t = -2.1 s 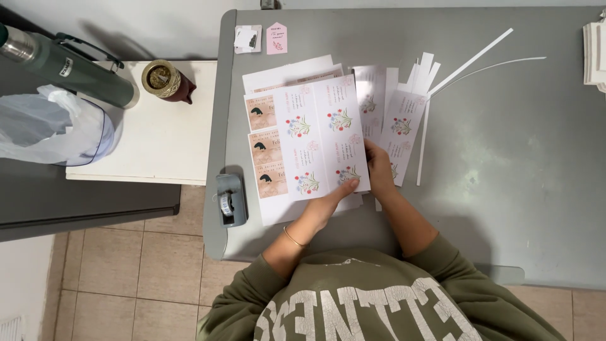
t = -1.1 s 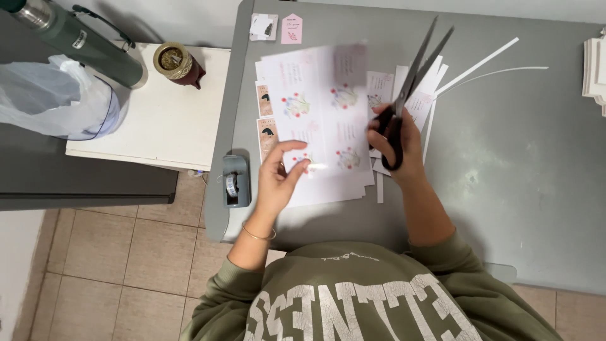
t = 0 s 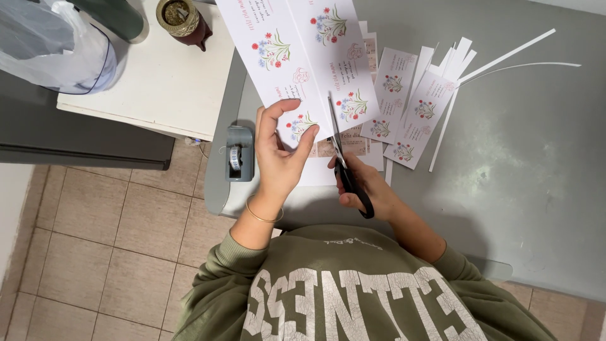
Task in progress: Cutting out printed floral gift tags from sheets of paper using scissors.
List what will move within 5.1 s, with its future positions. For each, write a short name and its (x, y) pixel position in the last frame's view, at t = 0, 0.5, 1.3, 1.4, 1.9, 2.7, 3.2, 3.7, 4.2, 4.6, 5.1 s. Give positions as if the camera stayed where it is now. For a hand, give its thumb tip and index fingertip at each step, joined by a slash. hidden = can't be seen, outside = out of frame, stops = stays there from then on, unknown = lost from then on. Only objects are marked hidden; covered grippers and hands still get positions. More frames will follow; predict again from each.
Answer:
black-handled scissors: (343, 161) (343, 162) (343, 161) (343, 161) (344, 161) (355, 163) (354, 163) (355, 164) (356, 164) (357, 163) (355, 153)
floral gift tag sheet: (303, 62) (304, 62) (303, 62) (303, 62) (305, 62) (317, 75) (317, 79) (322, 80) (325, 81) (326, 82) (330, 88)
left hand: (318, 130)/(298, 105) (319, 130)/(299, 106) (321, 134)/(301, 109) (322, 135)/(301, 110) (323, 136)/(303, 111) (325, 132)/(310, 92) (323, 138)/(310, 106) (330, 142)/(313, 116) (332, 144)/(317, 115) (333, 144)/(318, 114) (332, 149)/(321, 117)
right hand: (341, 202)/(332, 167) (341, 202)/(331, 166) (333, 195)/(337, 172) (333, 194)/(338, 173) (333, 194)/(340, 176) (340, 194)/(348, 177) (343, 198)/(341, 172) (342, 191)/(348, 171) (342, 189)/(347, 171) (341, 187)/(345, 167) (341, 185)/(341, 156)

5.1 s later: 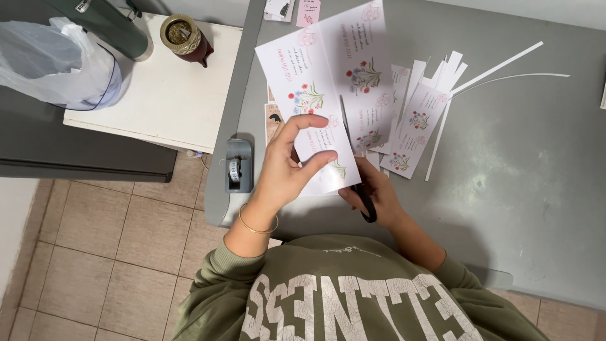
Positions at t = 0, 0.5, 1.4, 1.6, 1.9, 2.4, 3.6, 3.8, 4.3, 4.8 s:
black-handled scissors: (355, 161) (356, 159) (362, 165) (363, 165) (362, 165) (367, 167) (379, 174) (379, 175) (407, 98) (419, 109)
floral gift tag sheet: (331, 98) (335, 101) (346, 114) (347, 114) (348, 116) (353, 127) (364, 144) (364, 144) hidden hidden
floral two-tag paper strip: hidden hidden hidden hidden hidden hidden hidden hidden (341, 148) (329, 124)
left hand: (333, 155)/(322, 125) (338, 161)/(328, 129) (345, 173)/(338, 134) (346, 174)/(339, 135) (347, 175)/(340, 136) (350, 182)/(346, 144) (360, 196)/(361, 157) (363, 194)/(362, 156) (336, 184)/(338, 153) (312, 154)/(318, 143)
right hand: (341, 191)/(341, 164) (344, 191)/(341, 164) (349, 188)/(346, 165) (350, 188)/(347, 165) (351, 187)/(347, 168) (347, 184)/(349, 159) (355, 177)/(358, 152) (354, 179)/(357, 157) (375, 134)/(381, 107) (375, 122)/(396, 106)

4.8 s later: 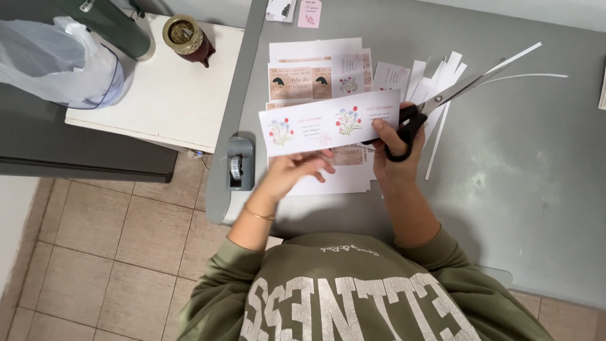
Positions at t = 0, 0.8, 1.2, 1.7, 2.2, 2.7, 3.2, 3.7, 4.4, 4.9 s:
black-handled scissors: (422, 110) (340, 175) (331, 164) (333, 166) (333, 167) (335, 166) (335, 166) (325, 160) (290, 144) (310, 57)
floral two-tag paper strip: (330, 123) (300, 91) (314, 107) (318, 111) (318, 112) (318, 114) (319, 117) (309, 114) hidden hidden
floral gift tag: hidden hidden hidden hidden hidden hidden hidden hidden (254, 123) (281, 86)
left hand: (314, 154)/(320, 142) (298, 119)/(302, 114) (308, 135)/(312, 126) (312, 140)/(318, 134) (313, 141)/(319, 133) (315, 142)/(319, 133) (317, 144)/(322, 135) (308, 138)/(311, 129) (274, 124)/(276, 119) (310, 121)/(312, 135)
right hand: (378, 122)/(399, 106) (341, 214)/(330, 185) (330, 206)/(318, 166) (332, 212)/(320, 163) (328, 210)/(321, 167) (323, 203)/(325, 172) (323, 197)/(327, 176) (315, 187)/(320, 175) (284, 164)/(293, 166) (297, 79)/(307, 61)

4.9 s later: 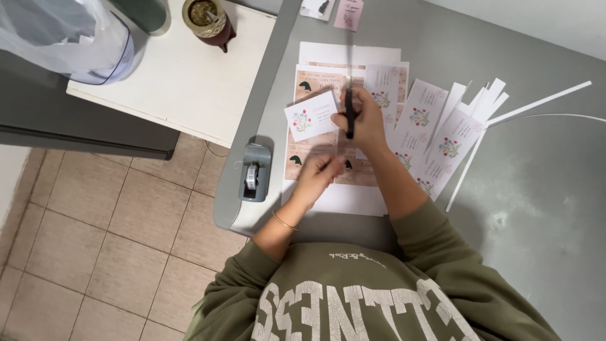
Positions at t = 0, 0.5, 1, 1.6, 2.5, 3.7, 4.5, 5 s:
black-handled scissors: (349, 95) (477, 85) (484, 94) (466, 111) (406, 133) (380, 220) stops
floral two-tag paper strip: (382, 102) (382, 102) (383, 81) (396, 70) (348, 136) (331, 144) (339, 147) (344, 151)
floral gift tag: (312, 116) (344, 168) stops
left hand: (340, 158)/(340, 170) (383, 82)/(390, 38) (370, 57)/(379, 23) (388, 34)/(385, 20) (352, 189)/(349, 170) (354, 202)/(345, 174) (359, 210)/(350, 178) (363, 214)/(355, 181)
right hand: (334, 116)/(345, 97) (441, 103)/(457, 93) (443, 115)/(461, 103) (433, 135)/(445, 123) (372, 162)/(384, 141) (379, 262)/(366, 218) (372, 258)/(374, 224) (366, 249)/(376, 229)

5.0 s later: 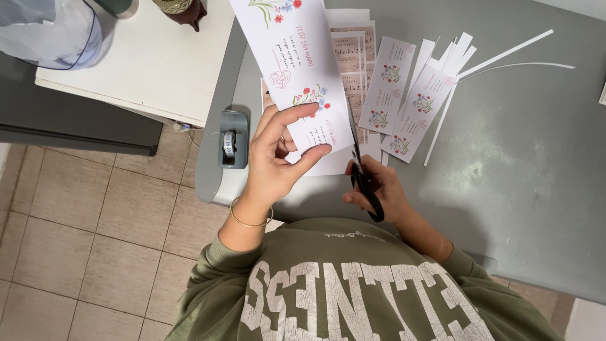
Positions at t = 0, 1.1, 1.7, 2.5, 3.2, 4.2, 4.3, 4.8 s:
black-handled scissors: (358, 163) (364, 170) (369, 175) (376, 170) (382, 165) (435, 145) (439, 147) (440, 63)
floral two-tag paper strip: (296, 72) (325, 77) (338, 92) (348, 108) (359, 122) (414, 145) (421, 145) (358, 138)
left hand: (328, 149)/(314, 110) (346, 164)/(341, 123) (348, 176)/(347, 136) (350, 188)/(353, 149) (354, 196)/(362, 160) (392, 208)/(407, 175) (395, 205)/(411, 172) (321, 191)/(341, 162)
right hand: (341, 197)/(350, 177) (346, 182)/(351, 170) (347, 179)/(351, 165) (353, 178)/(355, 157) (355, 173)/(361, 150) (398, 163)/(411, 140) (405, 161)/(417, 138) (395, 100)/(412, 72)

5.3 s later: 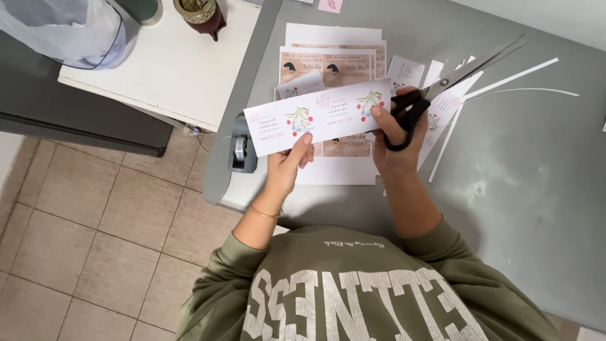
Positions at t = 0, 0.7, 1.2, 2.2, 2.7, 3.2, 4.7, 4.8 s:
black-handled scissors: (427, 97) (341, 165) (340, 159) (343, 162) (348, 163) (344, 161) (422, 128) (423, 128)
floral two-tag paper strip: (319, 117) (317, 99) (327, 109) (333, 113) (339, 114) hidden hidden hidden
floral gift tag: hidden hidden hidden hidden hidden (304, 128) (338, 90) (338, 94)
floral gift tag: hidden hidden hidden hidden hidden (368, 112) (338, 114) (338, 114)
left hand: (309, 139)/(312, 144) (309, 124)/(313, 111) (317, 138)/(322, 128) (322, 139)/(324, 129) (330, 140)/(332, 134) (327, 140)/(330, 133) (331, 100)/(326, 91) (332, 105)/(330, 93)
right hand: (376, 110)/(400, 93) (334, 204)/(331, 168) (333, 204)/(331, 164) (328, 200)/(337, 174) (329, 195)/(343, 178) (327, 189)/(338, 173) (377, 150)/(397, 136) (379, 150)/(398, 135)

